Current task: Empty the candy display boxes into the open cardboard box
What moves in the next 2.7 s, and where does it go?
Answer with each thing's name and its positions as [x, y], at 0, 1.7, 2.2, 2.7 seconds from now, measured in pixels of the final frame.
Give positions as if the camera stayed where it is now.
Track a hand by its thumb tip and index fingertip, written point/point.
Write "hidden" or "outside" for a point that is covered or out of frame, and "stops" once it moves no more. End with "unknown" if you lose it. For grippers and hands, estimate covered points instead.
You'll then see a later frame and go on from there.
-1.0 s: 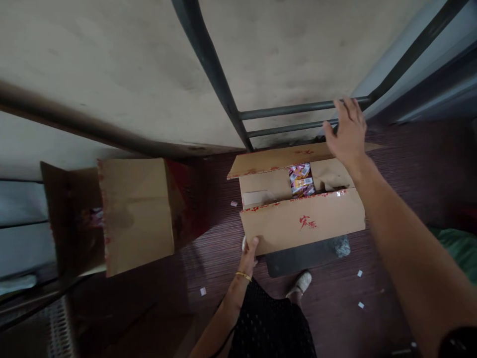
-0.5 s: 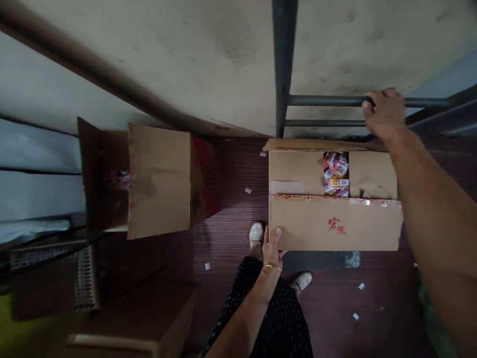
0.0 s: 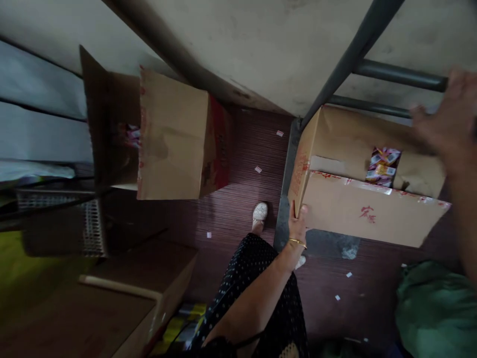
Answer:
cardboard carton of candy with red characters: [367, 181] [345, 185] stops
left hand: [305, 207]/[293, 203] [138, 231]/[148, 224] [96, 253]/[104, 243] [86, 194]/[95, 190]

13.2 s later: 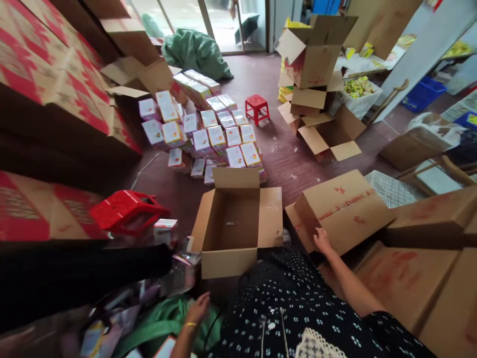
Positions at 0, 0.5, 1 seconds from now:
right hand: [316, 235]/[315, 229] [311, 200]/[314, 193] [302, 192]/[305, 191]

